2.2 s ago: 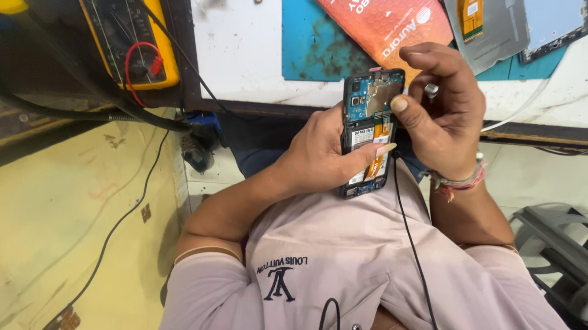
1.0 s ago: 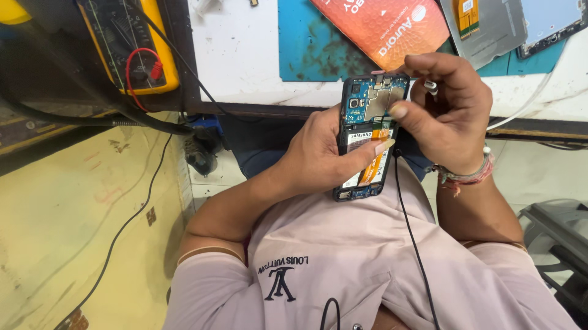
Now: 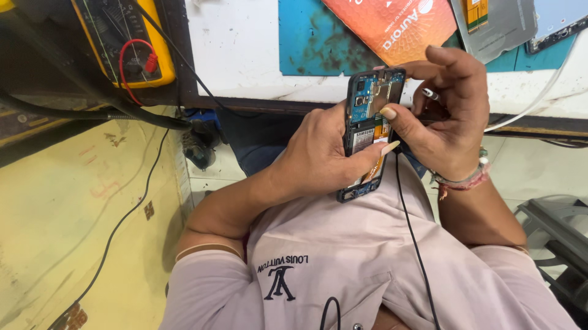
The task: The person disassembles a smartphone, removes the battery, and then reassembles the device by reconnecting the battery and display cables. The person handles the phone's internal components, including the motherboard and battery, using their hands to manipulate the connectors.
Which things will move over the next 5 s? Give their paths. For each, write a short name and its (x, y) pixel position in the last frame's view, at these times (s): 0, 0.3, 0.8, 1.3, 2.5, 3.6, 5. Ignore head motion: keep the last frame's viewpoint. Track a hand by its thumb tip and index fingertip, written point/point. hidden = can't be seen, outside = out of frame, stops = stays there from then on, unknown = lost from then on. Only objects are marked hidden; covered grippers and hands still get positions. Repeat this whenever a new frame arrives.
opened Samsung smartphone: (370, 134) (367, 134) (368, 136) (374, 139) (376, 124) (376, 122) (380, 110)
white charging cable: (537, 99) (535, 105) (545, 96) (559, 88) (557, 93) (554, 97) (550, 95)
left hand: (382, 148)/(380, 126) (380, 148)/(376, 124) (378, 146)/(380, 131) (383, 151)/(384, 135) (386, 137)/(382, 127) (387, 135)/(386, 119) (392, 129)/(391, 113)
right hand: (388, 108)/(434, 58) (383, 107)/(427, 62) (388, 118)/(413, 60) (381, 115)/(411, 51) (400, 118)/(412, 107) (400, 114)/(413, 108) (420, 85)/(440, 55)

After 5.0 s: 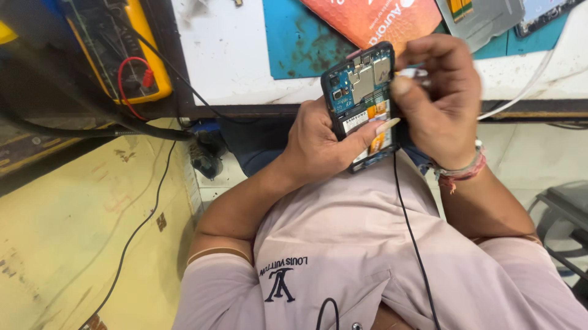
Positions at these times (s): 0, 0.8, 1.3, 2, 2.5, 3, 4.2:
opened Samsung smartphone: (365, 107) (386, 106) (386, 118) (371, 44) (354, 33) (353, 30) (349, 36)
white charging cable: (533, 81) (542, 78) (542, 74) (534, 76) (514, 76) (517, 73) (506, 69)
left hand: (379, 125)/(377, 110) (339, 110)/(334, 122) (346, 128)/(333, 136) (332, 53)/(315, 49) (340, 40)/(316, 38) (341, 36)/(320, 34) (331, 43)/(317, 34)
right hand: (401, 80)/(420, 48) (440, 108)/(430, 109) (435, 112)/(422, 108) (405, 68)/(413, 51) (365, 54)/(366, 44) (362, 49)/(360, 37) (364, 42)/(358, 36)

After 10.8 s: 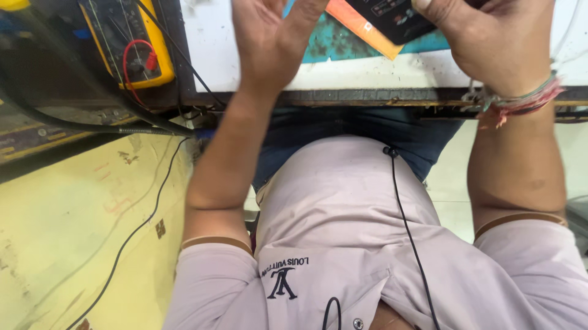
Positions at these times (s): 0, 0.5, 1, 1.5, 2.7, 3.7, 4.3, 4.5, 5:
opened Samsung smartphone: (397, 14) (360, 15) (359, 13) (364, 15) (385, 31) (375, 24) (328, 32) (340, 43) (362, 53)
white charging cable: (564, 39) (555, 62) (548, 71) (545, 73) (546, 72) (553, 68) (556, 60) (564, 52) (567, 49)
left hand: outside (353, 25)/(367, 20) (355, 12)/(370, 12) (359, 23)/(371, 21) (381, 54)/(389, 46) (330, 14)/outside (261, 20)/outside (278, 30)/(363, 7) (307, 51)/(388, 40)
right hand: (421, 8)/outside (431, 30)/(422, 5) (404, 42)/(421, 22) (407, 47)/(419, 27) (414, 55)/(418, 50) (381, 71)/(406, 45) (389, 56)/(398, 35) (382, 37)/(393, 26) (394, 42)/(407, 35)

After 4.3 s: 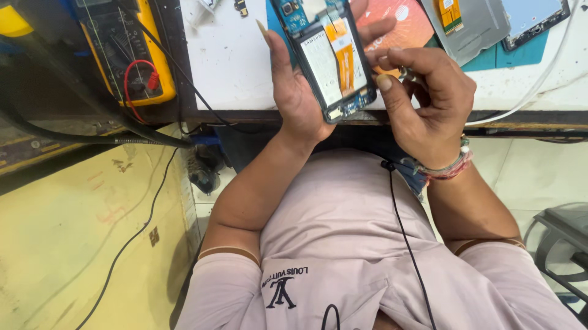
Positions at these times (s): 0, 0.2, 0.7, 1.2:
opened Samsung smartphone: (326, 53) (338, 63) (359, 73) (364, 76)
white charging cable: (538, 84) (545, 78) (547, 74) (552, 66)
left hand: (263, 42)/(354, 14) (279, 51)/(360, 30) (307, 71)/(383, 60) (315, 69)/(388, 63)
right hand: (384, 76)/(393, 58) (378, 60)/(388, 50) (389, 64)/(401, 58) (385, 67)/(403, 57)

